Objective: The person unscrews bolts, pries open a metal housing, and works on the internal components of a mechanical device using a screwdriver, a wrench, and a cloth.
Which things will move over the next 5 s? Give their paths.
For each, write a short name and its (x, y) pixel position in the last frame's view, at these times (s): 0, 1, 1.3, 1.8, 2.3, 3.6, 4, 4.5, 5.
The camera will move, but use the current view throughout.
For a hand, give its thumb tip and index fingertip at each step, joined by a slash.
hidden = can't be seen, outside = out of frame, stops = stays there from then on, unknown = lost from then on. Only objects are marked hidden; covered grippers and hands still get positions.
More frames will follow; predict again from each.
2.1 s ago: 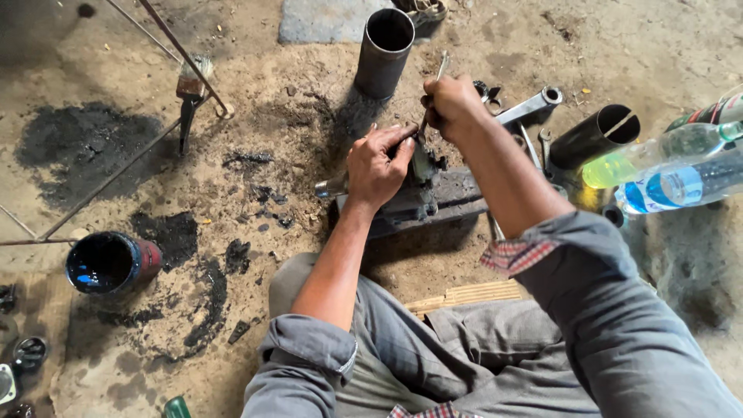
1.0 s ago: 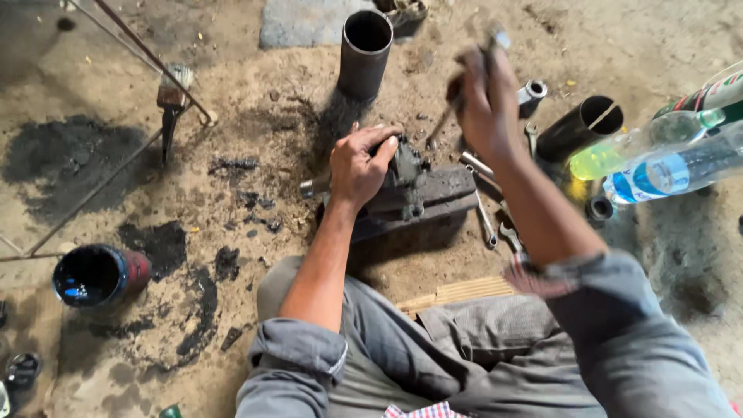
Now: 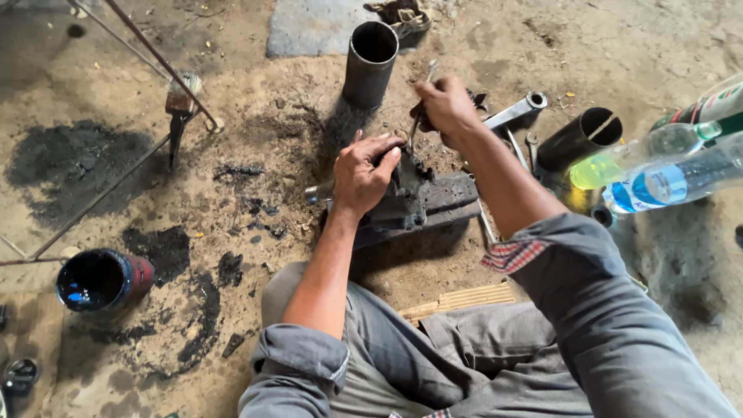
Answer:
silver combination wrench: (420, 107) (436, 147) (431, 122) (415, 227) (476, 163) (423, 141) (409, 217) (428, 194) (441, 181)
right hand: (415, 84)/(418, 102) (446, 93)/(435, 114) (423, 105)/(427, 117) (434, 263)/(423, 251) (483, 158)/(475, 143) (429, 116)/(430, 103) (410, 271)/(397, 273) (423, 209)/(440, 188) (448, 165)/(451, 173)

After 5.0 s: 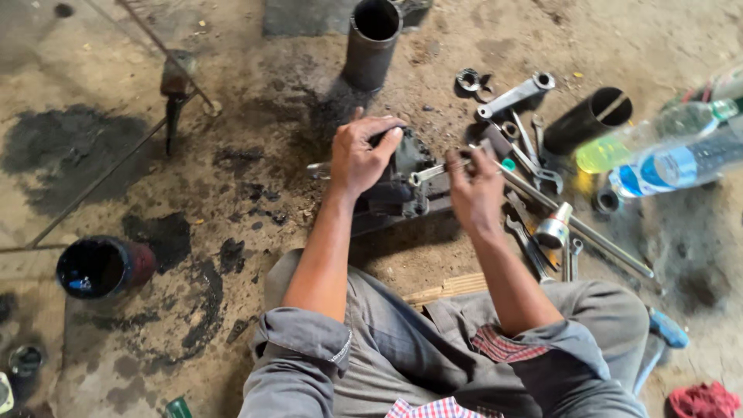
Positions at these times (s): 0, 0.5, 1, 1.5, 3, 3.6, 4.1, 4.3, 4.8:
silver combination wrench: (443, 167) (433, 145) (432, 135) (404, 171) (427, 135) (445, 260) (433, 262) stops
small dark bolt: hidden hidden hidden hidden hidden (406, 179) (414, 181) (413, 180) (433, 171)
left hand: (399, 126)/(400, 118) (399, 131)/(403, 120) (397, 135)/(400, 126) (398, 133)/(400, 121) (406, 140)/(402, 129) stops
right hand: (451, 151)/(454, 159) (437, 134)/(465, 85) (430, 138)/(437, 98) (404, 206)/(372, 201) (422, 77)/(426, 94) (440, 296)/(430, 283) (408, 182)/(424, 202) (409, 184)/(413, 181) (436, 184)/(445, 171)

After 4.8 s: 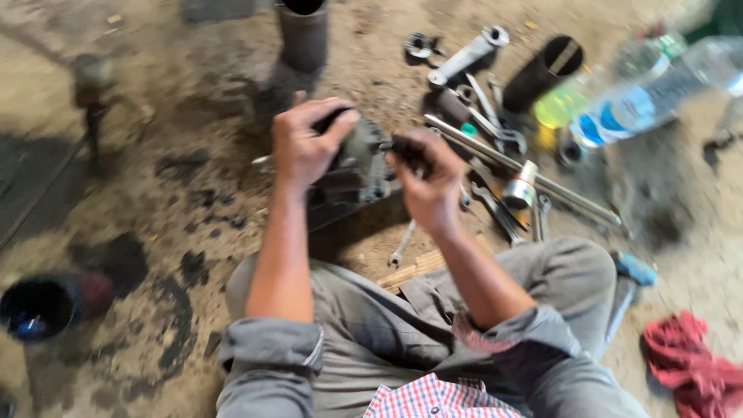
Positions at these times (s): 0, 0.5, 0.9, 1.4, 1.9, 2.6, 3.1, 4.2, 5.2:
dark metal gearbox housing: (352, 160) (354, 153) (348, 157) (343, 160) (344, 159) (345, 160) (344, 157) (342, 163) (341, 149)
left hand: (351, 114)/(347, 103) (352, 114)/(348, 105) (340, 110)/(343, 102) (328, 110)/(336, 100) (329, 110)/(336, 99) (327, 108)/(334, 100) (328, 110)/(335, 100) (312, 119)/(321, 113) (302, 108)/(314, 104)
right hand: (393, 159)/(399, 144) (522, 141)/(531, 137) (444, 113)/(443, 112) (346, 111)/(355, 109) (354, 109)/(359, 110) (355, 112)/(350, 101) (355, 109)/(354, 100) (477, 110)/(481, 102) (411, 158)/(425, 126)

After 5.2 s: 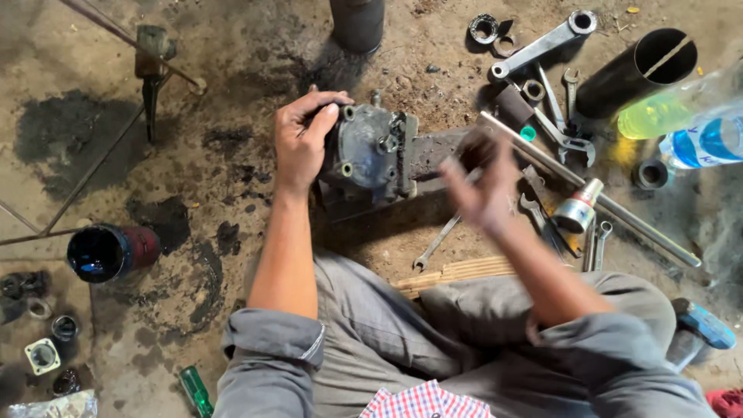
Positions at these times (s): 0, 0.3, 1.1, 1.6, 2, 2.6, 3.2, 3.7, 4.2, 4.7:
dark metal gearbox housing: (368, 151) (363, 158) (361, 159) (374, 160) (369, 155) (342, 161) (352, 160) (353, 158) (346, 156) (341, 154)
silver combination wrench: (439, 239) (439, 239) (439, 239) (439, 239) (439, 243) (428, 247) (486, 196) (411, 149) (375, 180) (386, 167)
left hand: (332, 107)/(345, 102) (329, 111)/(338, 108) (332, 111)/(342, 110) (340, 111)/(350, 108) (335, 109)/(344, 106) (306, 126)/(309, 119) (315, 123)/(320, 117) (314, 122)/(319, 115) (309, 120)/(314, 112) (304, 120)/(309, 112)
right hand: (446, 163)/(468, 129) (393, 226)/(409, 190) (394, 121)/(411, 137) (425, 141)/(431, 135) (454, 252)/(449, 230) (443, 254)/(431, 225) (472, 211)/(493, 169) (455, 160)/(441, 159) (389, 207)/(379, 219) (413, 190)/(406, 200)

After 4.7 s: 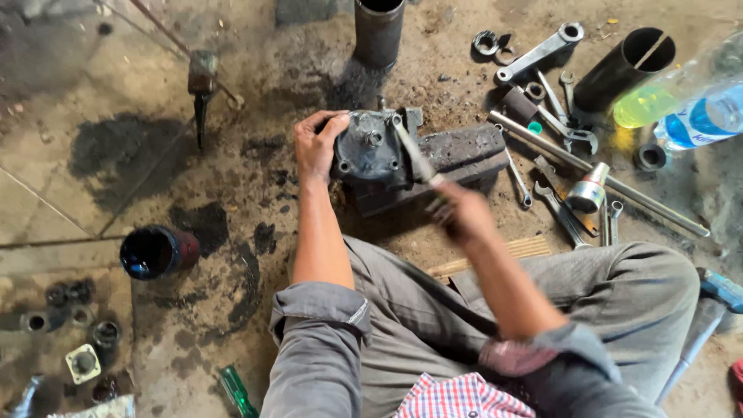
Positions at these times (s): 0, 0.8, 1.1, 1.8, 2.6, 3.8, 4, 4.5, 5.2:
dark metal gearbox housing: (375, 147) (379, 148) (379, 150) (378, 143) (383, 175) (380, 145) stops
silver combination wrench: (417, 157) (447, 129) (408, 165) (407, 159) hidden (411, 158) (402, 161) (384, 155) (439, 126)
left hand: (344, 118)/(347, 112) (348, 121)/(352, 116) (346, 122)/(350, 117) (346, 115)/(349, 111) (340, 123)/(344, 127) (349, 116)/(352, 113) (348, 117)/(352, 114) (349, 117)/(352, 111) (347, 122)/(350, 117)
right hand: (440, 179)/(434, 189) (462, 161)/(455, 161) (413, 191)/(404, 191) (413, 179)/(405, 185) (335, 152)/(324, 140) (431, 192)/(422, 195) (411, 193)/(402, 202) (382, 173)/(360, 187) (473, 128)/(472, 136)

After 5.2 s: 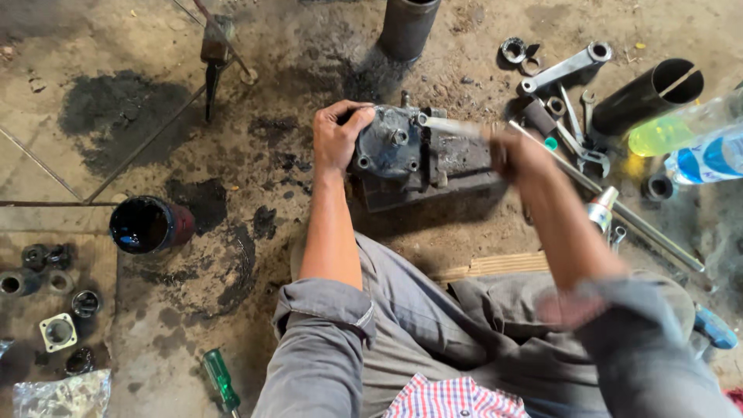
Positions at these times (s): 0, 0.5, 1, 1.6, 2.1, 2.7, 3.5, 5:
dark metal gearbox housing: (396, 144) (399, 164) (397, 140) (398, 142) stops
silver combination wrench: (460, 128) (472, 117) (491, 101) (434, 157) (421, 161) (441, 80) (433, 163) (488, 234)
right hand: (491, 134)/(489, 142) (365, 113)/(313, 95) (528, 87)/(546, 86) (443, 182)/(436, 189) (420, 166)/(407, 177) (463, 49)/(470, 39) (433, 186)/(425, 189) (488, 202)/(496, 194)

